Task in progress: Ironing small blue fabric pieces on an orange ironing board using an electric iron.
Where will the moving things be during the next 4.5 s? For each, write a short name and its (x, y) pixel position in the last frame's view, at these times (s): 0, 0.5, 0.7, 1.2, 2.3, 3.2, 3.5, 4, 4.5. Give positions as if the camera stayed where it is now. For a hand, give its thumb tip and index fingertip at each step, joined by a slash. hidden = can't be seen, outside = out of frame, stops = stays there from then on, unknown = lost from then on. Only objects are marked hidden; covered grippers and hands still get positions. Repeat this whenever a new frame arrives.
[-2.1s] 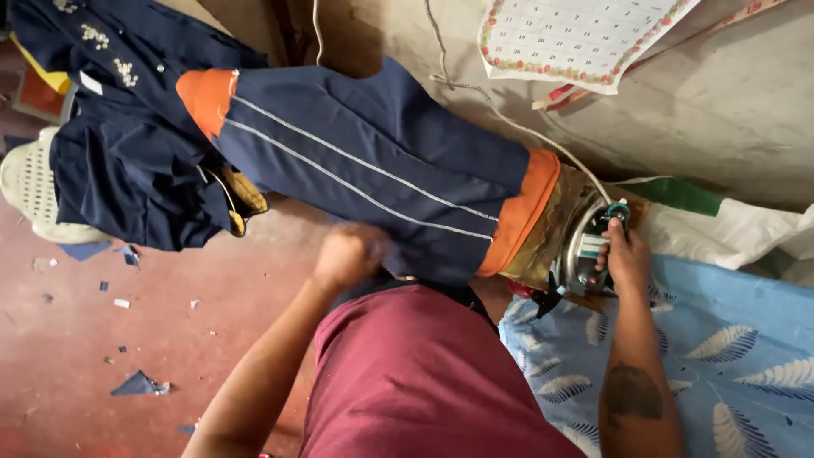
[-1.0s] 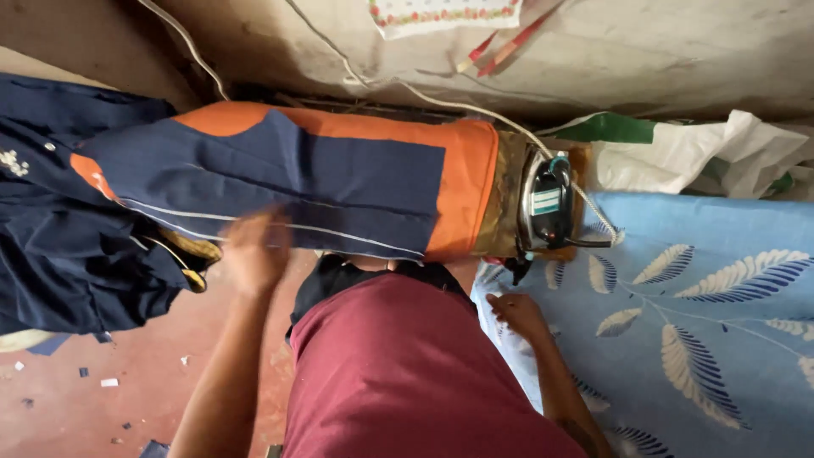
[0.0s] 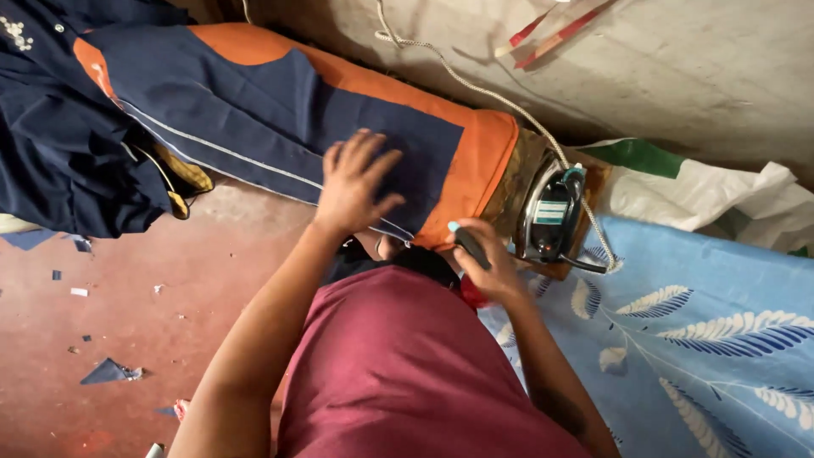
electric iron: (552, 214) (552, 214) (552, 214) (552, 214) (552, 214) (552, 214) (552, 214) (553, 214) (529, 215)
large navy fabric piece with white seams: (286, 127) (269, 121) (263, 121) (261, 115) (257, 116) (282, 123) (282, 123) (284, 130) (284, 130)
red spray bottle with black trigger: (472, 270) (405, 232) (360, 217) (275, 157) (412, 247) (510, 272) (497, 270) stops
left hand: (402, 202)/(397, 154) (230, 150)/(207, 119) (212, 135)/(187, 100) (188, 129)/(150, 91) (247, 130)/(230, 92) (401, 230)/(405, 217) (413, 216)/(431, 179) (416, 222)/(431, 176) (408, 217)/(423, 167)
right hand: (455, 252)/(453, 238) (382, 203)/(393, 218) (331, 183)/(349, 195) (231, 127)/(256, 145) (395, 205)/(404, 226) (498, 264)/(523, 254) (486, 268)/(523, 255) (556, 219)/(585, 205) (525, 215)/(542, 224)

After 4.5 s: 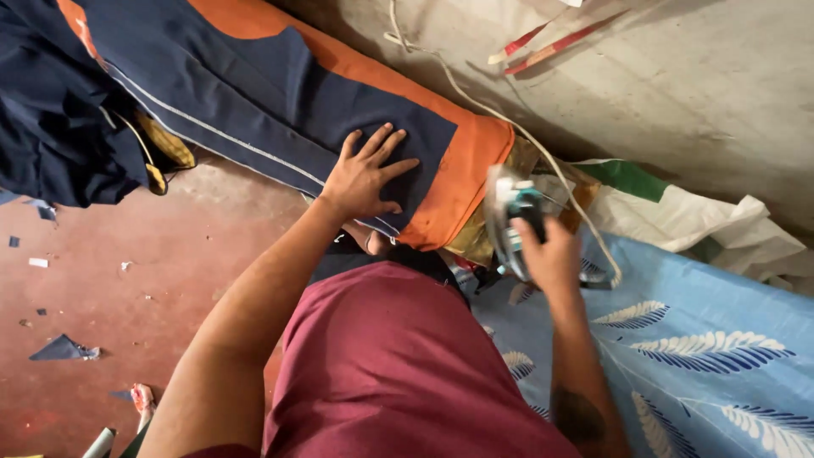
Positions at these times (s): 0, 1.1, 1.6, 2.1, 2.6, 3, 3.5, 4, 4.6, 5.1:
electric iron: (516, 223) (345, 150) (270, 105) (350, 155) (232, 80) (272, 110) (208, 64) (326, 141) (217, 76) (223, 78)
large navy fabric piece with white seams: (273, 108) (264, 99) (266, 79) (256, 93) (241, 56) (243, 76) (237, 58) (241, 85) (241, 65) (246, 66)
left hand: (396, 213)/(416, 163) (212, 120)/(178, 25) (199, 94)/(195, 16) (192, 101)/(195, 26) (174, 74)/(172, 1) (179, 100)/(174, 6) (151, 47)/outside (190, 95)/(171, 13) (180, 100)/outside (184, 103)/outside
right hand: (513, 222)/(528, 233) (326, 160)/(358, 151) (250, 113)/(281, 102) (337, 166)/(361, 161) (202, 83)/(241, 78) (249, 119)/(282, 102) (168, 61)/(211, 62) (307, 149)/(333, 146) (182, 79)/(214, 69) (184, 76)/(220, 72)

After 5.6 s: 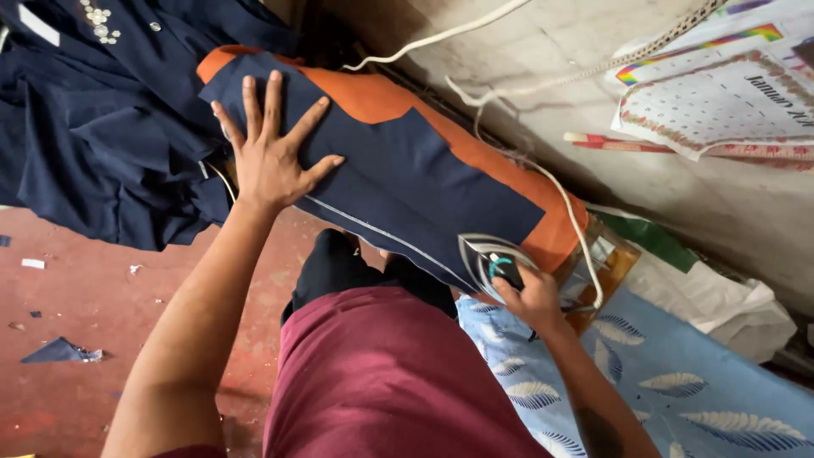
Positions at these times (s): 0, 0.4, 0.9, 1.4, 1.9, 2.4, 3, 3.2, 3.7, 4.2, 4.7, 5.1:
electric iron: (504, 270) (422, 213) (366, 169) (473, 248) (387, 183) (394, 192) (477, 243) (432, 223) (450, 244) (550, 283) (503, 258) (461, 247)
large navy fabric piece with white seams: (382, 172) (363, 157) (389, 162) (385, 180) (368, 150) (374, 163) (390, 194) (375, 198) (393, 211) (418, 219) (413, 219) (392, 204)
left hand: (343, 158)/(324, 97) (330, 138)/(306, 80) (304, 153)/(317, 132) (347, 202)/(350, 127) (326, 179)/(329, 100) (325, 197)/(325, 103) (450, 293)/(451, 267) (442, 295)/(448, 271) (468, 311)/(472, 294) (487, 313)/(491, 293) (482, 317)/(484, 299) (475, 314)/(480, 293)
right hand: (498, 280)/(504, 259) (410, 218)/(425, 209) (344, 172)/(367, 170) (462, 259)/(473, 252) (371, 194)/(388, 186) (386, 209)/(395, 199) (473, 256)/(486, 237) (426, 232)/(440, 213) (447, 254)/(452, 237) (548, 294)/(568, 299) (502, 274)/(522, 268) (455, 261)/(474, 251)

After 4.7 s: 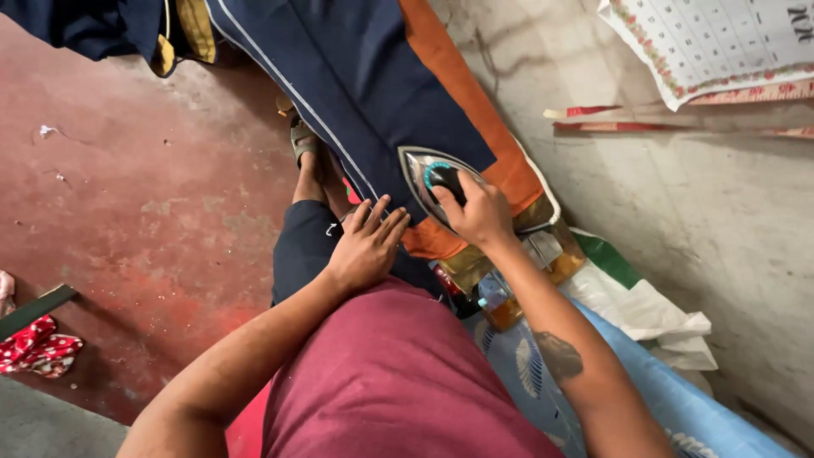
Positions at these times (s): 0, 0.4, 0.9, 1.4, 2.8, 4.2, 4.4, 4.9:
electric iron: (444, 184) (398, 140) (436, 184) (378, 105) (536, 279) (573, 284) stops
large navy fabric piece with white seams: (356, 87) (341, 71) (360, 80) (351, 65) (340, 79) outside (453, 3) (361, 67)
left hand: (399, 238)/(408, 217) (395, 244)/(406, 217) (319, 85)/(330, 66) (274, 36)/outside outside outside outside (236, 43)/(252, 34)
right hand: (436, 189)/(459, 194) (385, 138)/(412, 145) (427, 187)/(440, 177) (377, 127)/(398, 127) (561, 257)/(545, 276) (687, 103)/(713, 124) (566, 193)/(573, 200) (420, 249)/(433, 252)

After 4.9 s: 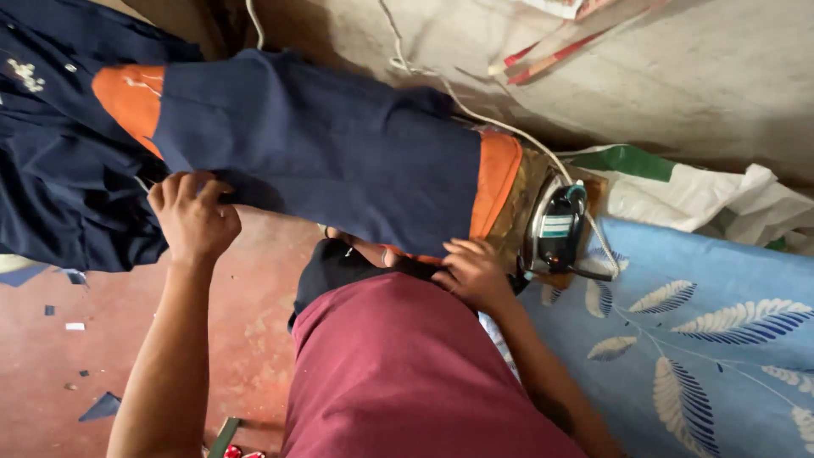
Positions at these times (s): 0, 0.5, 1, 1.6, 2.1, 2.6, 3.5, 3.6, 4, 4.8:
electric iron: (557, 225) (558, 230) (508, 248) (417, 210) (321, 182) (290, 172) (351, 193) (407, 217) (525, 250) (507, 214)
large navy fabric piece with white seams: (318, 150) (316, 150) (316, 150) (316, 150) (319, 141) (321, 136) (315, 141) (314, 144) (316, 152) (325, 172)
left hand: (221, 208)/(226, 195) (434, 251)/(436, 209) (419, 253)/(419, 222) (347, 219)/(351, 198) (258, 180)/(238, 128) (247, 188)/(228, 114) (241, 197)/(230, 117) (245, 195)/(230, 118) (367, 243)/(368, 196) (371, 219)/(321, 204)
right hand: (438, 266)/(450, 262) (567, 215)/(564, 223) (501, 255)/(521, 248) (430, 232)/(443, 218) (337, 207)/(358, 199) (308, 200)/(327, 189) (353, 214)/(372, 208) (408, 227)/(428, 229) (520, 245)/(534, 260) (502, 197)/(514, 195)

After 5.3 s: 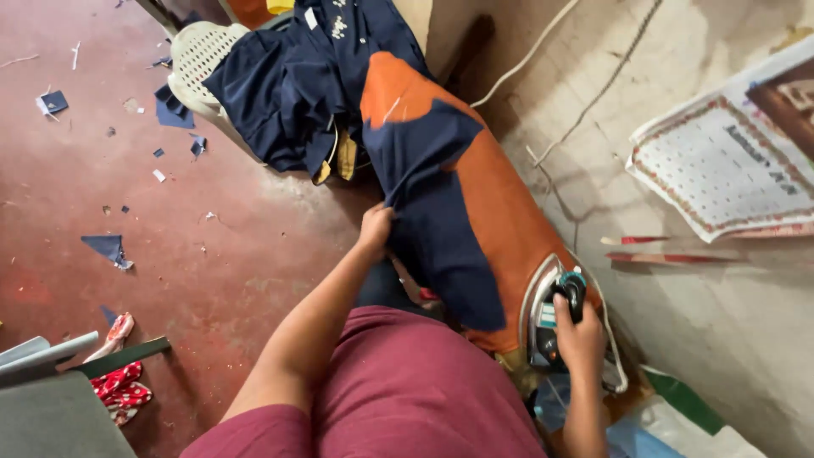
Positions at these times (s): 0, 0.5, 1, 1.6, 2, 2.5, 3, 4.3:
electric iron: (558, 316) (560, 313) (539, 287) (546, 286) (560, 302) stops
large navy fabric piece with white seams: (432, 210) (352, 125) (312, 93) (312, 93) hidden hidden hidden hidden
small navy fabric piece: hidden hidden hidden (243, 30) (492, 193) (465, 216) (498, 191) (480, 199)
left hand: (395, 213)/(392, 209) (337, 91)/(347, 81) (295, 35)/(289, 45) (257, 32)/(249, 21) (460, 137)/(459, 126) (442, 189)/(445, 172) (482, 180)/(482, 169) (461, 200)/(470, 199)
right hand: (559, 298)/(564, 314) (570, 292)/(601, 295) (496, 267)/(514, 265) (529, 279)/(540, 275) (503, 245)/(517, 232) (480, 245)/(486, 250) (508, 223)/(514, 226) (474, 388)/(473, 392)

